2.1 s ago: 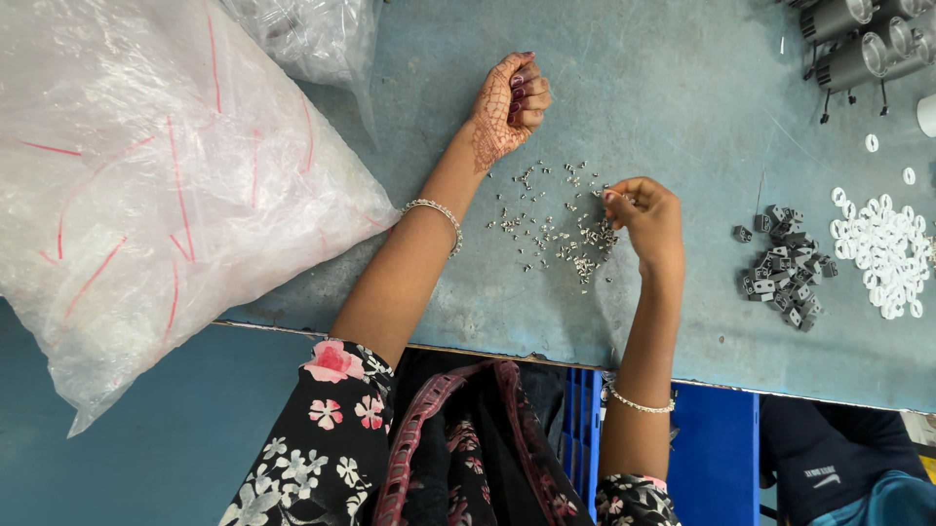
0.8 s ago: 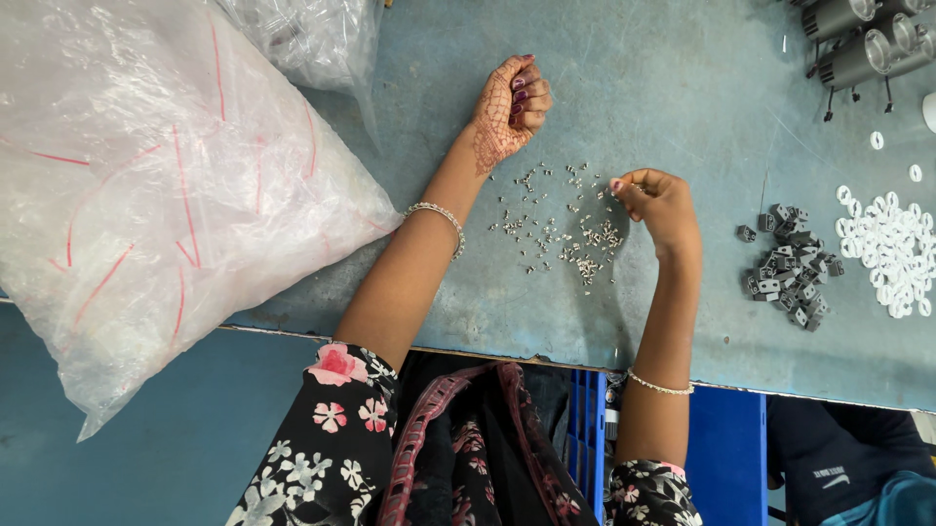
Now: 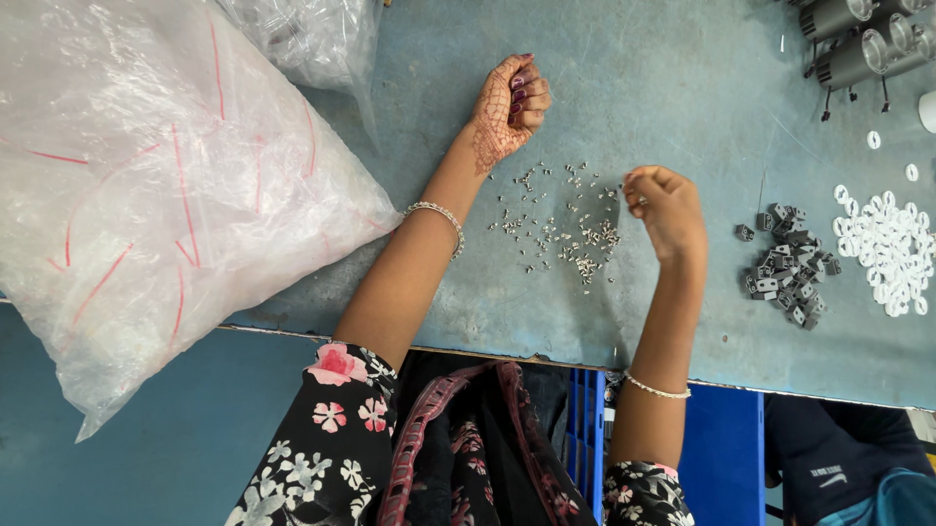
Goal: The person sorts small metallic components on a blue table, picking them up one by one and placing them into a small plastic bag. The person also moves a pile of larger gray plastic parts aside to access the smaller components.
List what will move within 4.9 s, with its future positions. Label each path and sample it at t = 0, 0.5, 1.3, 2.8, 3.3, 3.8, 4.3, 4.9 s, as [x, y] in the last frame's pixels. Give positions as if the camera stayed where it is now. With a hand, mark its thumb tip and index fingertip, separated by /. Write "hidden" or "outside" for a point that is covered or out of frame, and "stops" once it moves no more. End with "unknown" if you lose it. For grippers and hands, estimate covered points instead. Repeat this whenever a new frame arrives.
handful of small metal screws: [638, 188] [638, 194] [635, 210] [637, 215] [637, 213] [636, 232] [634, 228] [636, 240]
right hand: [630, 184]/[624, 183] [625, 190]/[622, 187] [614, 211]/[615, 205] [623, 213]/[620, 207] [622, 205]/[621, 203] [614, 226]/[611, 222] [624, 221]/[619, 221] [613, 237]/[612, 235]

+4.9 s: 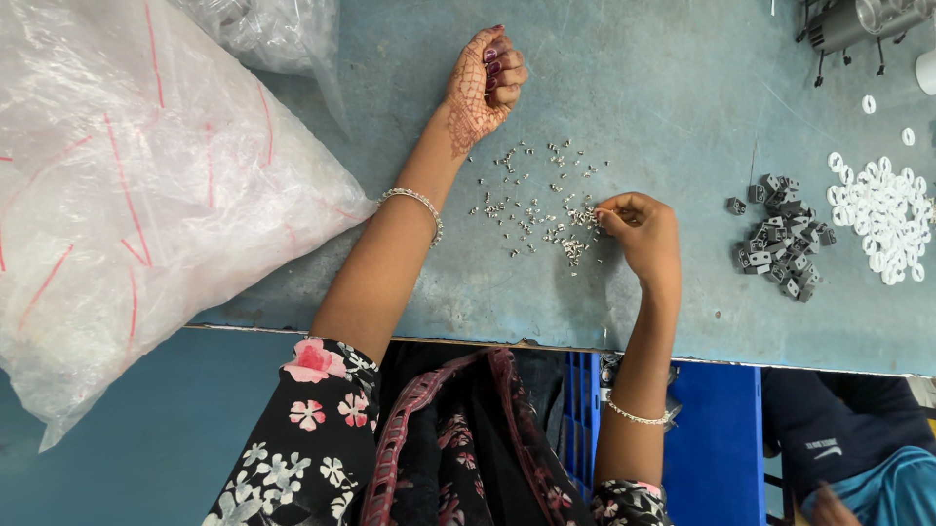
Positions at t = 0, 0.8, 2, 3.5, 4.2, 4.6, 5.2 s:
handful of small metal screws: [626, 215] [629, 225] [620, 223] [615, 208] [613, 214] [603, 217] [604, 217]
right hand: [602, 213]/[602, 210] [605, 222]/[604, 219] [602, 218]/[602, 221] [595, 203]/[592, 204] [597, 208]/[592, 205] [578, 214]/[578, 206] [594, 213]/[588, 206]

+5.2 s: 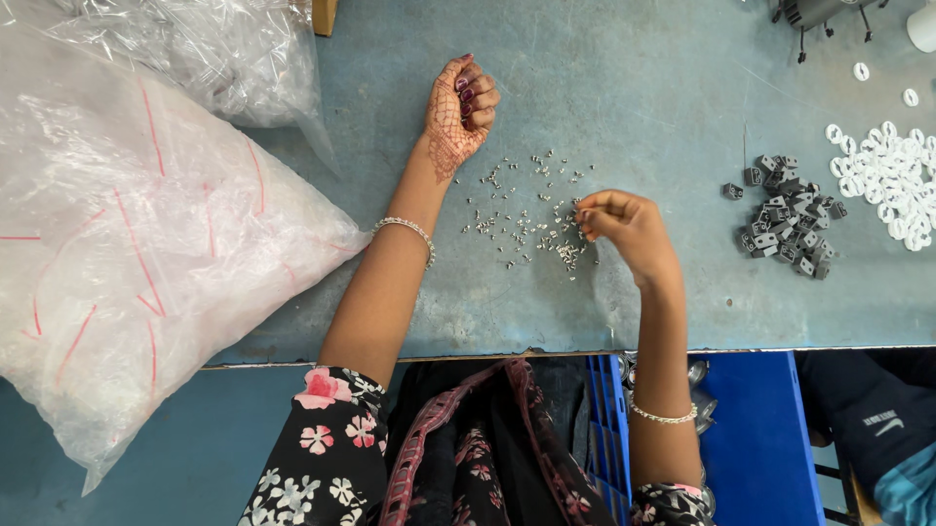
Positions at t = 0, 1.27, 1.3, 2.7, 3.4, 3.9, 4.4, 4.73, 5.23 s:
handful of small metal screws: [597, 215] [585, 231] [585, 231] [577, 227] [586, 249] [583, 244] [577, 246] [599, 237] [592, 255]
right hand: [586, 213]/[579, 207] [557, 236]/[559, 232] [559, 233]/[559, 230] [556, 231]/[554, 226] [555, 255]/[559, 248] [577, 244]/[572, 239] [551, 250]/[550, 243] [594, 233]/[585, 228] [564, 257]/[565, 253]

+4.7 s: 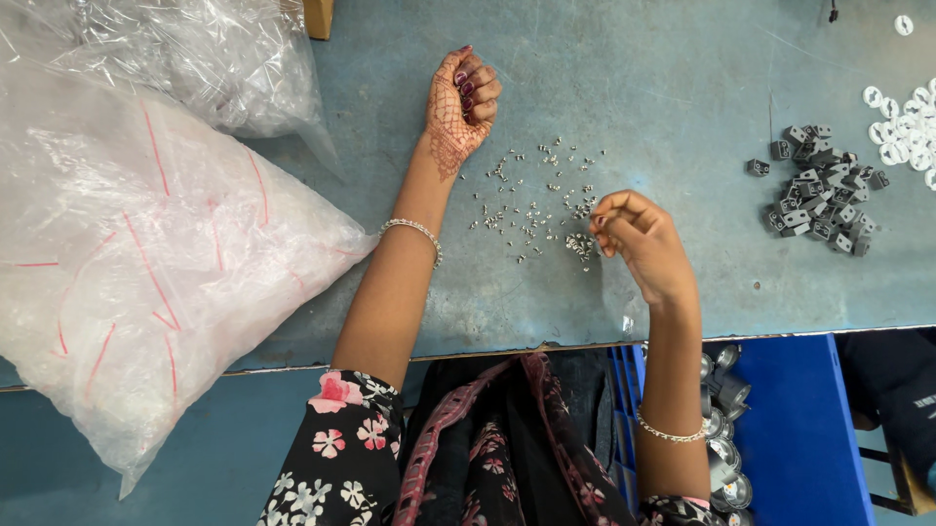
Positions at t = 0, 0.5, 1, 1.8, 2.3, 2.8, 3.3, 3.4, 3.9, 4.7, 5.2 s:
handful of small metal screws: [608, 225] [602, 244] [609, 235] [609, 246] [614, 229] [605, 220] [622, 216] [619, 218] [632, 212] [635, 223] [640, 235]
right hand: [603, 221]/[593, 216] [573, 247]/[574, 242] [589, 237]/[587, 234] [581, 248]/[581, 245] [602, 223]/[596, 221] [583, 220]/[583, 214] [599, 212]/[593, 204] [592, 215]/[591, 209] [625, 201]/[617, 206] [609, 221]/[606, 220] [612, 237]/[610, 228]

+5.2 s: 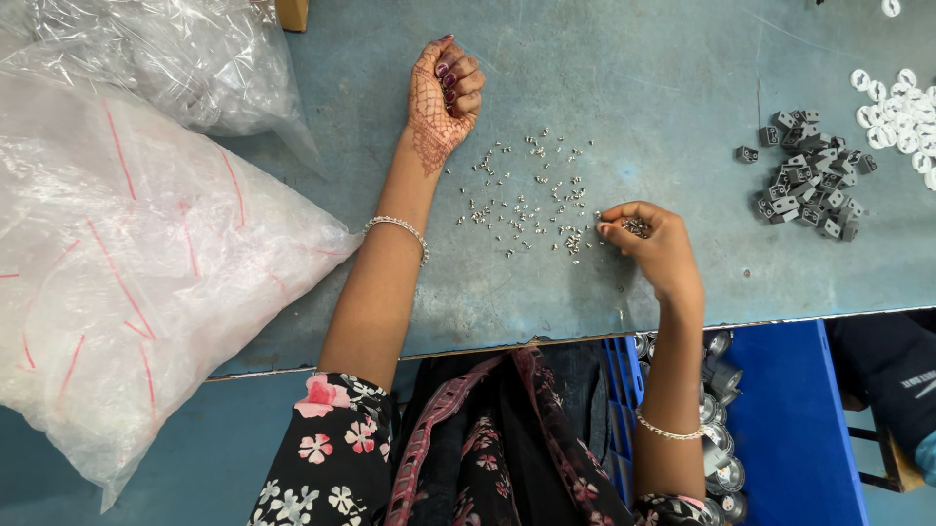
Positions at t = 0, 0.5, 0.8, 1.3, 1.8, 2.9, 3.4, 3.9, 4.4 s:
handful of small metal screws: [635, 226] [618, 227] [614, 231] [620, 230] [622, 237] [600, 236] [602, 239] [588, 242] [610, 227]
right hand: [606, 228]/[604, 219] [607, 228]/[597, 221] [588, 238]/[584, 226] [610, 219]/[606, 214] [590, 244]/[592, 241] [573, 246]/[567, 237] [602, 232]/[594, 229] [556, 250]/[555, 241] [616, 217]/[604, 226]

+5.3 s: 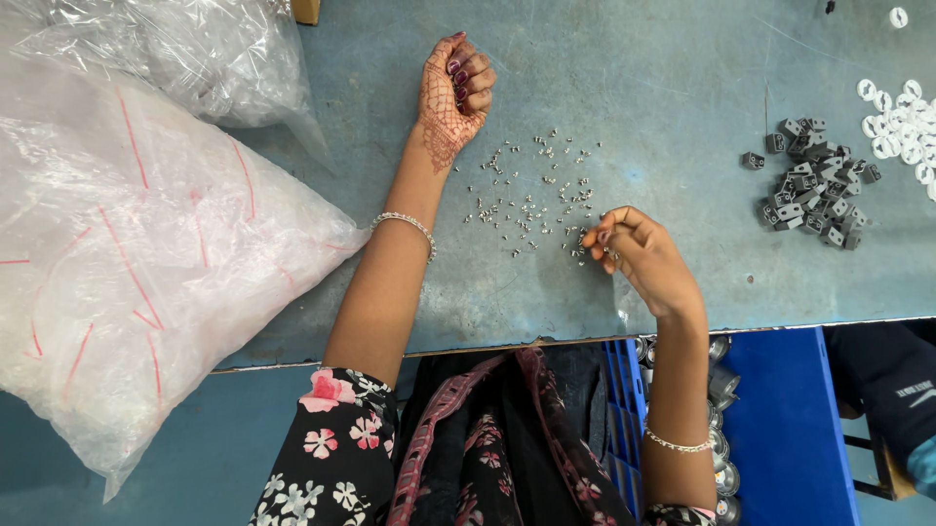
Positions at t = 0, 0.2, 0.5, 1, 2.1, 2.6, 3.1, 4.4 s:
handful of small metal screws: [610, 245] [612, 248] [616, 240] [649, 250] [462, 55] [436, 85] [450, 73] [443, 72]
left hand: [462, 33]/[448, 72] [463, 33]/[448, 72] [462, 34]/[447, 72] [461, 34]/[446, 71] [447, 49]/[452, 45] [432, 40]/[450, 32] [439, 24]/[446, 50] [418, 14]/[428, 57]
right hand: [600, 238]/[596, 230] [581, 257]/[578, 247] [590, 243]/[588, 242] [618, 251]/[619, 246] outside/[450, 24] [425, 15]/[429, 71] [741, 35]/[711, 58] [738, 228]/[698, 242]

